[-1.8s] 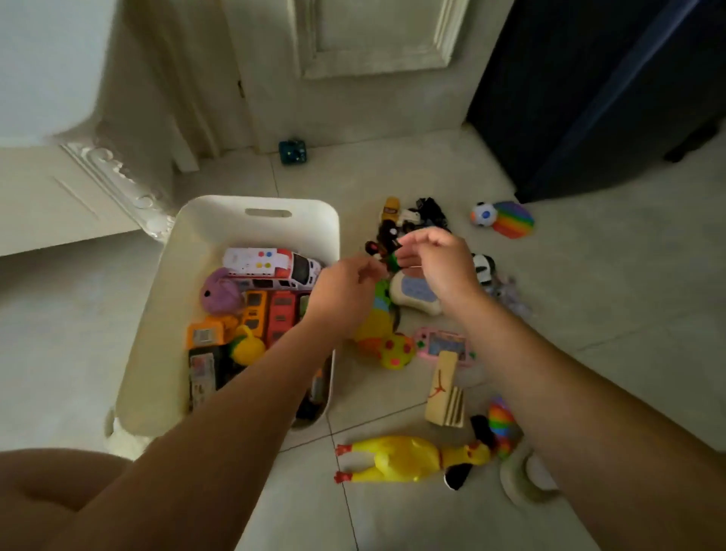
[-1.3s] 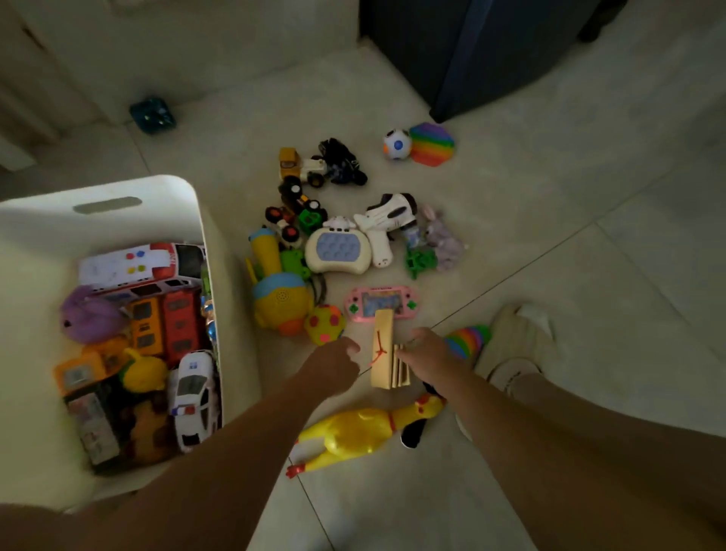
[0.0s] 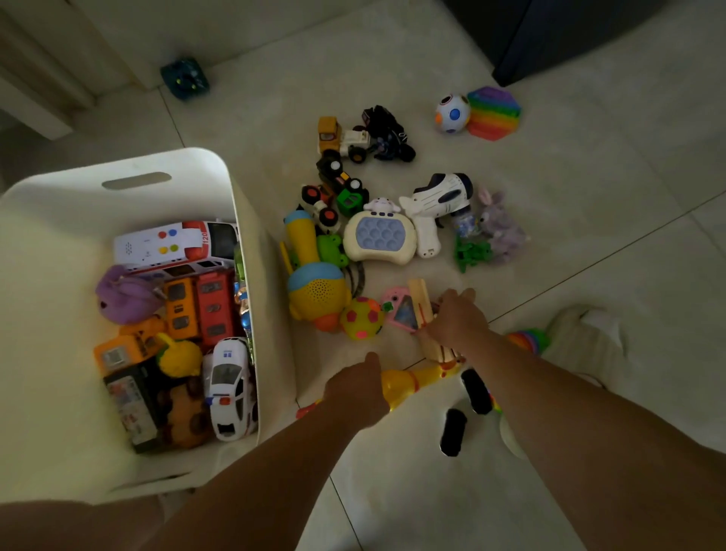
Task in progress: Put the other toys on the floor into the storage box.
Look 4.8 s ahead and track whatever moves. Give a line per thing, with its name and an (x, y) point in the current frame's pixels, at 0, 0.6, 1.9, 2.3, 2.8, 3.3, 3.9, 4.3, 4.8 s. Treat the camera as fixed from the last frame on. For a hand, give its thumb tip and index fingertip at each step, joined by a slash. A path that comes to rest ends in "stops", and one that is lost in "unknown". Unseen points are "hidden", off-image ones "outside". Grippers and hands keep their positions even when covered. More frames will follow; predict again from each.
yellow rubber chicken: (395, 386) (362, 375) (128, 320) (103, 328) (124, 341) (110, 392) (145, 453) (136, 455) (162, 449)
bamboo clappers: (427, 316) (446, 195) (221, 279) (218, 274) (203, 275) (210, 282) stops
pink handheld water game: (403, 309) (395, 168) (222, 256) (229, 269) stops
left hand: (388, 394)/(371, 357) (385, 348)/(369, 335) (133, 327)/(127, 308) (113, 331)/(110, 313) (136, 350)/(131, 325) (81, 347)/(95, 364) (107, 350)/(126, 336) (143, 396)/(148, 399) (164, 340)/(171, 340)
right hand: (417, 332)/(446, 301) (402, 211)/(412, 198) (168, 303)/(199, 268) (209, 357)/(184, 302) (139, 344)/(154, 305) (165, 395)/(141, 336) (176, 424)/(148, 410) (178, 437)/(175, 411) (208, 308)/(186, 299)

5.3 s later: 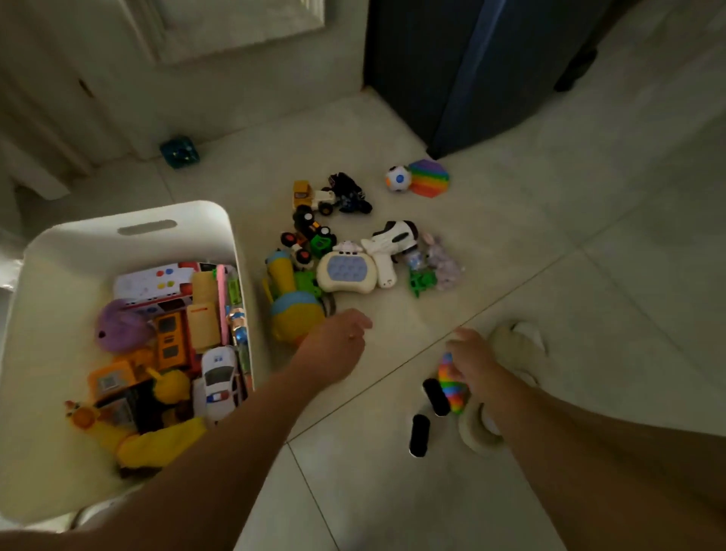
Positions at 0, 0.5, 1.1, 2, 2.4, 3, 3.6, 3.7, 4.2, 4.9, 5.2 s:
rainbow slug toy: (451, 383) (446, 343) (361, 371) (316, 344) (308, 345) (174, 316) (147, 350) (147, 351) (22, 365) (102, 397) (96, 381)
yellow spotted ball: (334, 339) (334, 339) (334, 339) (345, 322) (349, 313) (328, 353) (305, 344) (315, 344) (263, 271) (188, 306) (191, 314)
yellow and blue toy microphone: (293, 302) (293, 302) (293, 302) (293, 302) (293, 302) (293, 302) (280, 297) (287, 295) (114, 222) (76, 360) (70, 371)
black finger skateboard: (437, 396) (437, 396) (425, 400) (379, 324) stops
black finger skateboard: (420, 435) (420, 435) (418, 433) (367, 352) stops
left hand: (359, 338)/(368, 331) (394, 363)/(397, 356) (380, 349)/(376, 355) (330, 326)/(321, 329) (314, 311)/(325, 319) (168, 280)/(208, 281) (150, 312)/(185, 317) (150, 312)/(182, 317) outside/(59, 316) (103, 345)/(132, 369) (108, 349)/(116, 362)
right hand: (447, 350)/(453, 337) (429, 364)/(431, 335) (415, 425)/(441, 387) (318, 360)/(331, 329) (337, 318)/(343, 311) (311, 307)/(308, 333) (288, 303)/(286, 318) (300, 301)/(292, 313) (201, 251)/(209, 203) (162, 343)/(122, 303) (152, 312)/(147, 288)

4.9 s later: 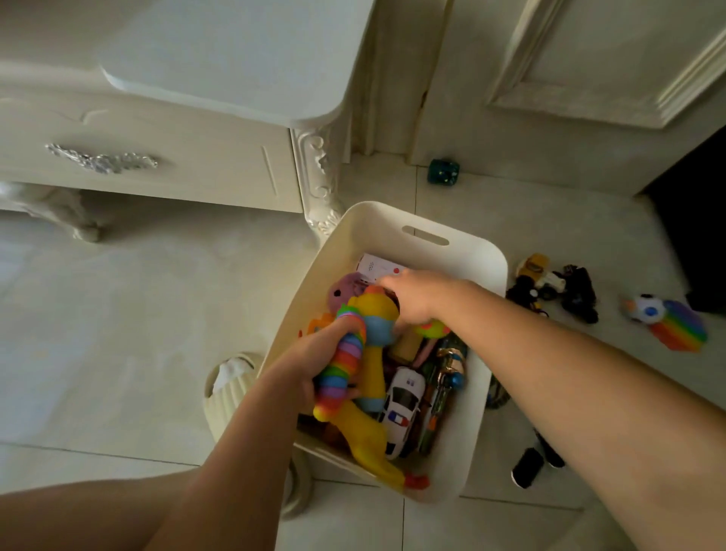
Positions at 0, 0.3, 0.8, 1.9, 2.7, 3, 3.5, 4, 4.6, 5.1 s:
rainbow slug toy: (343, 361) (338, 342) (338, 341) (338, 354) (410, 361) (409, 368) (326, 423) (308, 413) stops
yellow spotted ball: (432, 327) (430, 335) (422, 281) (443, 285) stops
left hand: (367, 321)/(357, 345) (361, 323)/(346, 330) (359, 323)/(340, 326) (335, 299)/(346, 324) (349, 375)/(323, 345) (345, 389)/(334, 348) (327, 327)/(334, 317) (326, 361)/(336, 353) (568, 338)/(578, 324) (532, 371)/(529, 355)
right hand: (387, 339)/(370, 283) (395, 309)/(394, 284) (440, 294)/(423, 263) (327, 324)/(351, 301) (377, 352)/(388, 356) (373, 344)/(376, 355) (301, 419)/(311, 383) (344, 415)/(334, 402) (573, 345)/(561, 334) (546, 388)/(549, 345)

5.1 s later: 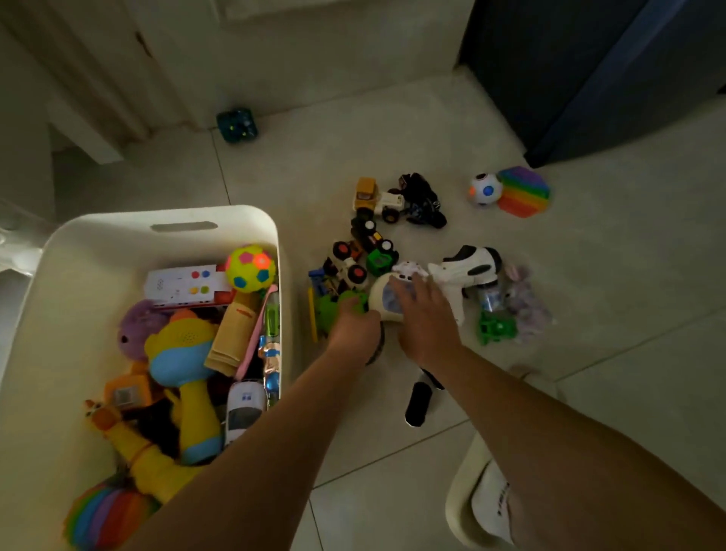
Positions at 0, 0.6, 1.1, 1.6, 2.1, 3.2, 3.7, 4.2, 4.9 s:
cream and blue pop-it console: (395, 294) (380, 309) (388, 302) (368, 274) outside (146, 414) (228, 429) (226, 453) (242, 453)
white bubble gun: (465, 270) (465, 270) (469, 270) (423, 217) (178, 228) (153, 278) stops
left hand: (373, 317)/(372, 299) (388, 276)/(378, 292) (371, 278)/(361, 278) (332, 259)/(354, 257) outside (121, 400)/(134, 382) (201, 404)/(195, 377) (209, 416)/(213, 395) (391, 331)/(410, 307)
right hand: (408, 319)/(397, 274) (374, 327)/(387, 295) (427, 291)/(459, 297) (391, 254)/(390, 249) (150, 307)/(177, 265) (166, 334)/(177, 323) (217, 374)/(243, 382) (236, 391)/(242, 382) (501, 300)/(497, 279)

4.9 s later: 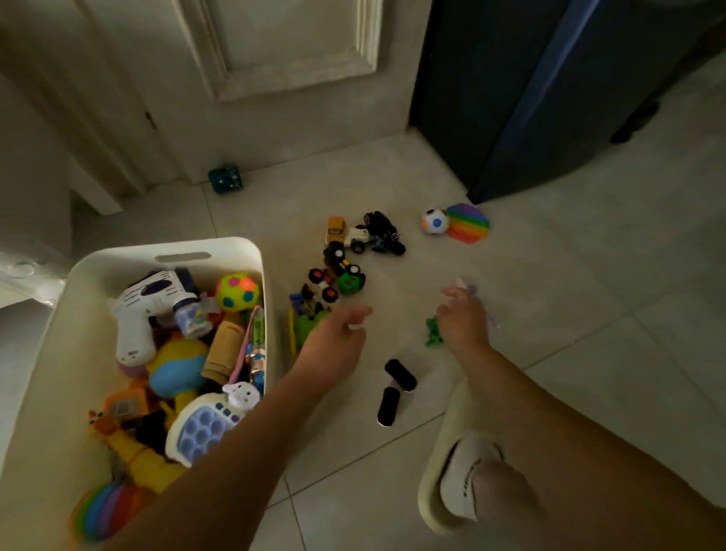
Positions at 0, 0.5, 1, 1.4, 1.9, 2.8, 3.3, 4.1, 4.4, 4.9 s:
lilac plush rabbit: (485, 316) (474, 308) (328, 295) (305, 240) (257, 252) (244, 308) (146, 281) (59, 364) (78, 384) (89, 372)
green frog balance toy: (306, 325) (306, 325) (306, 325) (306, 325) (314, 334) (325, 252) (178, 198) (144, 353) (133, 372) (139, 429)
rubber toy snake: (338, 359) (338, 359) (338, 359) (334, 369) (328, 382) (318, 311) (198, 312) (129, 431) (119, 428) (147, 424)
left hand: (355, 327)/(369, 308) (376, 328)/(383, 317) (341, 276)/(330, 285) (329, 221)/(314, 229) (267, 238)/(263, 228) (244, 282)/(265, 279) (123, 238)/(213, 229) (94, 366)/(71, 354) (97, 422)/(46, 359) (94, 393)/(78, 348)
right hand: (446, 304)/(443, 289) (460, 327)/(466, 313) (363, 271)/(346, 287) (301, 359)/(332, 309) (320, 359)/(333, 317) (333, 299)/(322, 272) (216, 297)/(179, 267) (125, 391)/(163, 321) (138, 382)/(136, 339) (152, 432)/(149, 388)

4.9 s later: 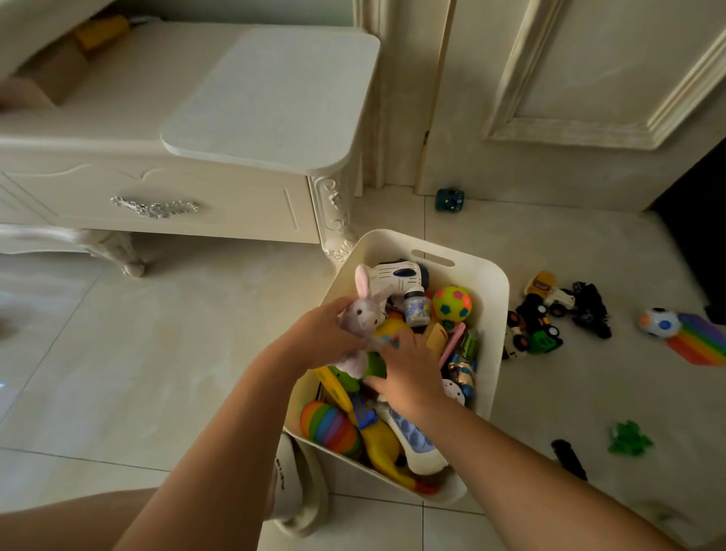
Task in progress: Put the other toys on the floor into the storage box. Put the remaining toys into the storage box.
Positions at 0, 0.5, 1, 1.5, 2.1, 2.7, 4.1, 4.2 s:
lilac plush rabbit: (362, 322) (399, 329) (439, 321) (442, 310) (455, 305) stops
green frog balance toy: (352, 378) (346, 364) stops
rubber toy snake: (382, 383) (396, 391) stops
red and white toy tractor: (515, 335) (515, 335) (515, 335) (515, 335) (523, 330) (531, 325) (374, 308) (371, 312)
green and black toy tractor: (539, 325) (539, 325) (539, 325) (539, 325) (541, 326) (560, 316) (413, 310) (412, 310)
left hand: (375, 342)/(363, 301) (384, 320)/(390, 334) (402, 340)/(396, 326) (436, 347)/(453, 323) (559, 306)/(566, 283) (548, 316)/(503, 320) (377, 287)/(375, 302) (374, 290)/(367, 291)
right hand: (364, 387)/(371, 351) (395, 334)/(402, 312) (461, 324)/(457, 299) (447, 322)/(453, 299) (517, 344)/(529, 327) (529, 337)/(538, 328) (410, 317)/(420, 292) (411, 322)/(416, 288)

